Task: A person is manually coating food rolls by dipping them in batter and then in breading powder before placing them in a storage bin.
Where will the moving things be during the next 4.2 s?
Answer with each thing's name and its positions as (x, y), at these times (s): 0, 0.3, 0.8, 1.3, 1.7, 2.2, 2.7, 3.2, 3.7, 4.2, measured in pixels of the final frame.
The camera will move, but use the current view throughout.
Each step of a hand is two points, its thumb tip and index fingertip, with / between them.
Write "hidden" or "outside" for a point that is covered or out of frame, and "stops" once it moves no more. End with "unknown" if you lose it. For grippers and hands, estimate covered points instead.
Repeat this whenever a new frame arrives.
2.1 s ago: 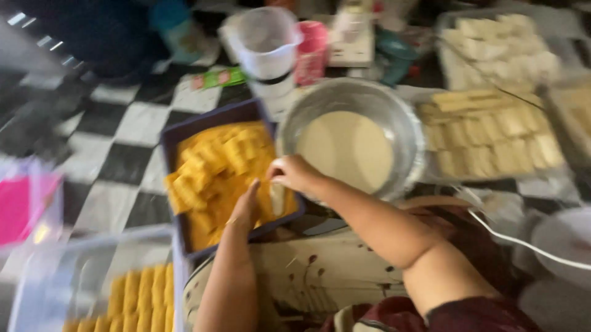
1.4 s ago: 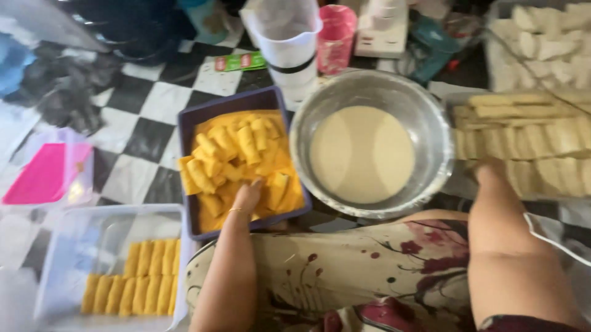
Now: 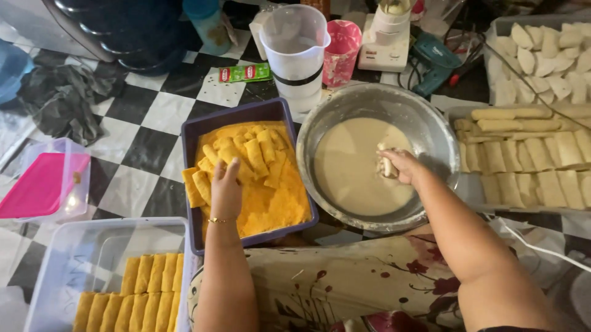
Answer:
food roll: (227, 155) (212, 154) stops
food roll: (386, 165) (383, 152) (395, 153) (295, 201) (273, 197) (283, 206) (275, 198) (268, 195) (230, 209) (230, 209)
food roll: hidden hidden hidden hidden hidden hidden hidden (485, 136) (389, 144) (387, 147)
left hand: (234, 163)/(225, 163) (242, 167)/(221, 160) (289, 213)/(281, 198) (286, 182)/(280, 191) (286, 205)/(268, 199) (266, 191)/(266, 194) (280, 209)/(270, 207) (269, 208)/(268, 190) (273, 202)/(261, 188) (278, 195)/(271, 188)
right hand: (380, 149)/(378, 152) (372, 150)/(374, 151) (388, 165)/(394, 148) (297, 183)/(295, 182) (447, 131)/(449, 127) (456, 150)/(462, 158) (453, 150)/(455, 147) (486, 139)/(475, 142) (389, 151)/(395, 140) (375, 139)/(371, 140)

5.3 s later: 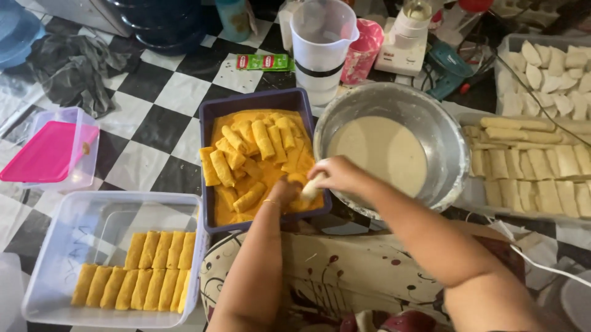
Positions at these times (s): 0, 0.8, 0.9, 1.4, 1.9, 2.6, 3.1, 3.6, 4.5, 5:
food roll: (312, 187) (300, 189) (300, 189) (292, 180) (256, 178) (247, 166) (247, 166) hidden hidden hidden
food roll: hidden hidden hidden hidden (395, 151) (383, 152) (410, 147) (310, 188) (295, 186) (295, 184)
left hand: (296, 181)/(288, 177) (287, 177)/(283, 177) (288, 177)/(287, 176) (297, 190)/(287, 185) (252, 191)/(245, 190) (293, 185)/(283, 177) (301, 192)/(292, 183) (298, 176)/(300, 188) (303, 185)/(298, 181) (304, 192)/(298, 181)
right hand: (320, 185)/(314, 177) (473, 154)/(475, 161) (469, 158)/(471, 160) (475, 149)/(480, 154) (403, 144)/(404, 141) (379, 146)/(376, 142) (399, 155)/(408, 148) (314, 172)/(313, 168) (472, 152)/(482, 160) (467, 159)/(486, 160)

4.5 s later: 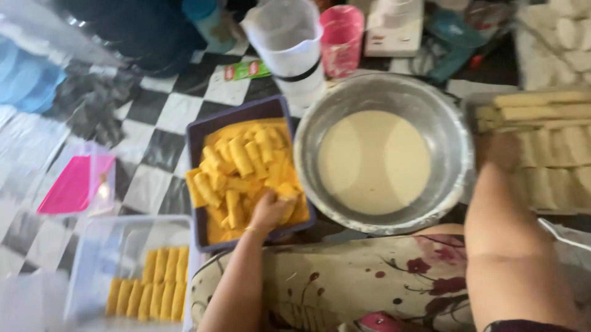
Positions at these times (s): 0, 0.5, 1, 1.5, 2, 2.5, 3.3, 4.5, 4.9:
food roll: (287, 193) (286, 192) (239, 183) (209, 155) stops
food roll: hidden hidden hidden (396, 146) (376, 157) (360, 152) (316, 172) (288, 190) (293, 186)
left hand: (282, 198)/(279, 194) (283, 207)/(277, 194) (242, 192)/(239, 194) (198, 175)/(191, 169) (233, 191)/(229, 181) (285, 201)/(278, 198) (284, 202)/(277, 195) (288, 204)/(279, 196) (285, 202)/(279, 184)
right hand: (482, 134)/(496, 141) (477, 143)/(501, 141) (499, 143)/(503, 143) (384, 143)/(389, 139) (363, 163)/(364, 151) (340, 154)/(341, 155) (309, 188)/(297, 174) (526, 132)/(529, 135) (522, 98)/(529, 86)

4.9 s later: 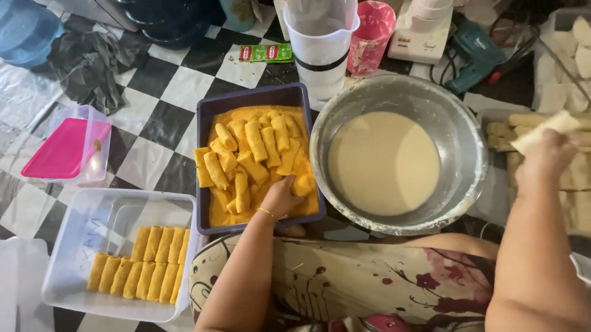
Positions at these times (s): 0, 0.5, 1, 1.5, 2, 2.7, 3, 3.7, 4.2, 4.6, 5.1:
food roll: (303, 184) (230, 164) (217, 155) (217, 166) stops
food roll: (545, 132) (395, 164) (395, 146) (351, 145) (298, 186) (295, 197) (300, 188) (289, 194) (289, 194) (289, 194) (284, 186)
left hand: (299, 201)/(294, 182) (248, 170)/(229, 170) (233, 164)/(199, 152) (299, 201)/(288, 188) (304, 199)/(293, 193) (280, 183)/(284, 179) (303, 206)/(293, 189) (252, 194)/(265, 181) (199, 181)/(214, 194) (272, 187)/(267, 191) (285, 198)/(281, 178)
right hand: (547, 135)/(556, 125) (394, 172)/(397, 158) (380, 144)/(384, 129) (357, 161)/(349, 136) (312, 171)/(310, 165) (403, 177)/(401, 171) (402, 178)/(402, 170) (404, 179)/(403, 174) (404, 180)/(405, 175) (400, 181)/(400, 177) (398, 180)/(400, 176)

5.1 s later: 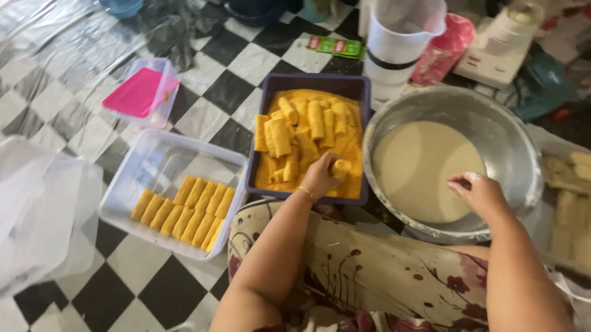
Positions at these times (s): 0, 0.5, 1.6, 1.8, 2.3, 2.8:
food roll: (280, 136) (280, 136) (280, 136) (280, 136) (279, 138) (283, 157)
food roll: (341, 168) (291, 137) (227, 169) (229, 169) (230, 179) (230, 179)
left hand: (338, 180)/(339, 161) (293, 155)/(288, 135) (230, 173)/(225, 171) (231, 169)/(226, 169) (281, 139)/(270, 128) (286, 169)/(280, 141)

